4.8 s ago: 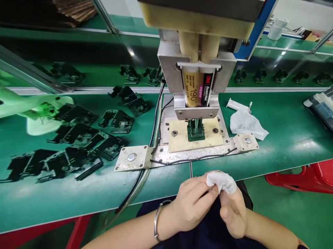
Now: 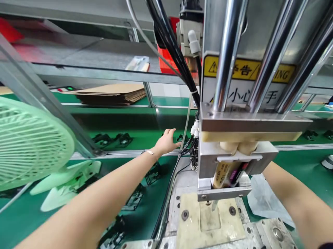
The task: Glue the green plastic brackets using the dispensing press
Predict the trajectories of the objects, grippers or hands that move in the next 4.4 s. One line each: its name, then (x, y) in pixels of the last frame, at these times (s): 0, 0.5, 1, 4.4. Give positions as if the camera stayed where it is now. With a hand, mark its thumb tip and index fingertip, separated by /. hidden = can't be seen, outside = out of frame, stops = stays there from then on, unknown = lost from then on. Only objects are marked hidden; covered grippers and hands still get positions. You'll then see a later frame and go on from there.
green plastic bracket: hidden hidden outside (210, 208)

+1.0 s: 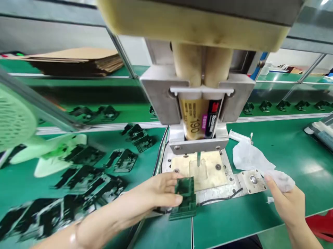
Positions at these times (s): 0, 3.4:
green plastic bracket: (184, 198) (198, 168)

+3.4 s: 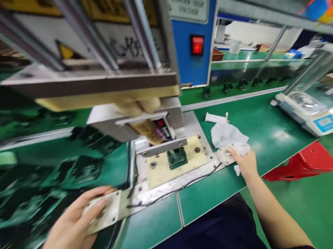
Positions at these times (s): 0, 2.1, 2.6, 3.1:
white wiping cloth: hidden (245, 149) (245, 149) (224, 248)
green plastic bracket: (177, 157) (177, 157) (176, 193) (189, 233)

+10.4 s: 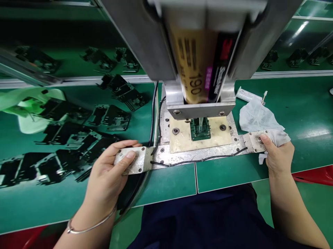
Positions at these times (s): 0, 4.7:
white wiping cloth: (279, 138) (289, 146)
right hand: (260, 134)/(264, 133) (276, 140)/(273, 139)

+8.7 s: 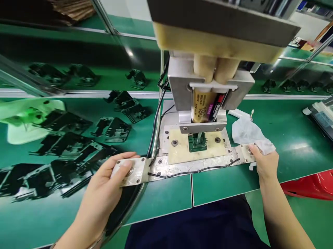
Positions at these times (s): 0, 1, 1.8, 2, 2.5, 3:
white wiping cloth: (264, 147) (264, 148) (263, 148) (267, 148) (212, 212) hidden
green plastic bracket: (197, 142) (197, 142) (194, 151) (189, 182) (188, 189) (187, 199)
left hand: (134, 158)/(135, 155) (131, 159)/(131, 155) (201, 151)/(197, 140) (201, 160)/(200, 164) unknown

